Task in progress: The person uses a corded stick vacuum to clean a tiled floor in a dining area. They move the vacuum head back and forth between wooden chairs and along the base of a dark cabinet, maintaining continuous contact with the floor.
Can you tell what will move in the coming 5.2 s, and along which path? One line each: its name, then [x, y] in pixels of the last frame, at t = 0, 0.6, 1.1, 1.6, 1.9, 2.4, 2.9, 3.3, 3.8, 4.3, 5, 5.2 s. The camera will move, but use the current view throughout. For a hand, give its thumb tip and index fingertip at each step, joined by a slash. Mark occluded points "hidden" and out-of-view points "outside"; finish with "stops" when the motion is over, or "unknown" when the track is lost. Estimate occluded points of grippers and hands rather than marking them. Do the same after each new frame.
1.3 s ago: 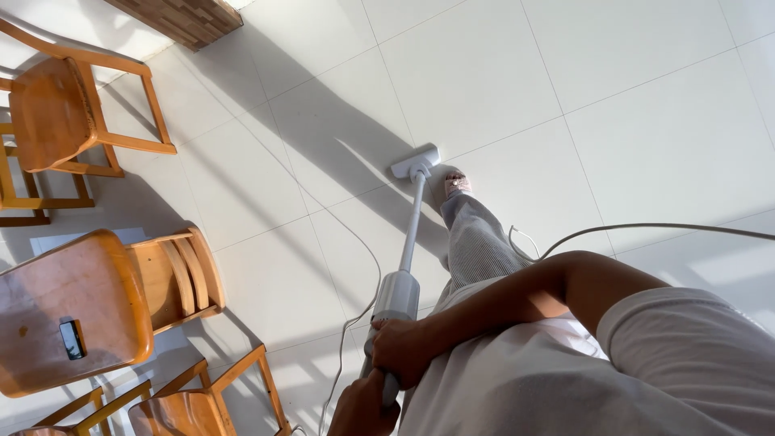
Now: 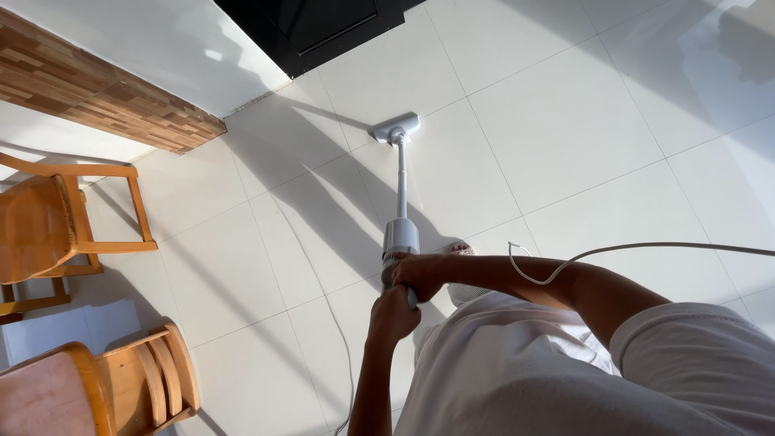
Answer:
white corded stick vacuum: [401, 228] [394, 183] [362, 94] [351, 117] [368, 87] [420, 46] [447, 29] [464, 37] [517, 72] outside outside outside
left hand: [413, 314]/[407, 303] [404, 268]/[399, 270] [381, 159]/[382, 163] [357, 195]/[358, 193] [384, 162]/[384, 161] [451, 111]/[451, 112] [473, 93]/[471, 101] [497, 105]/[493, 112] [556, 150]/[550, 149] [574, 38]/[569, 40] [605, 32]/[596, 37] [607, 20]/[602, 22]
right hand: [415, 301]/[402, 298] [411, 259]/[396, 256] [394, 154]/[373, 153] [371, 181]/[357, 183] [390, 153]/[380, 153] [452, 112]/[439, 113] [476, 100]/[461, 99] [499, 103]/[483, 104] [551, 147]/[545, 150] [567, 39]/[562, 41] [595, 36]/[586, 44] [601, 21]/[595, 21]

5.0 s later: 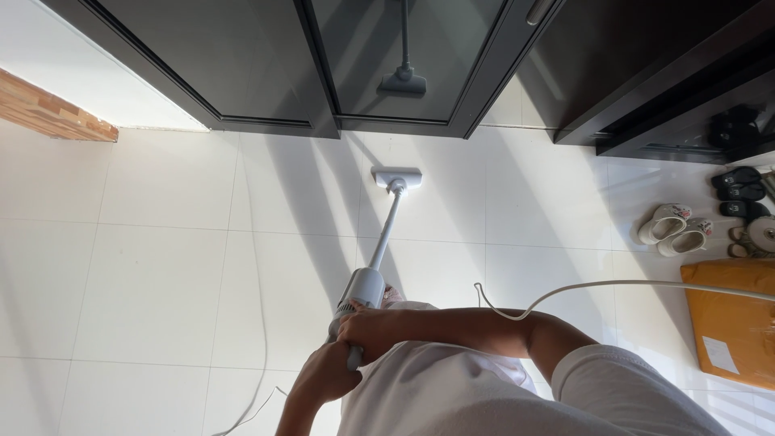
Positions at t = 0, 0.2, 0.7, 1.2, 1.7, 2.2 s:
white corded stick vacuum: [368, 276] [382, 255] [385, 301] outside [373, 404] outside
left hand: [346, 378]/[346, 370] [372, 350]/[374, 345] [380, 401]/[380, 390] outside outside outside
right hand: [356, 359]/[351, 357] [379, 337]/[376, 334] [385, 384]/[379, 382] outside outside outside

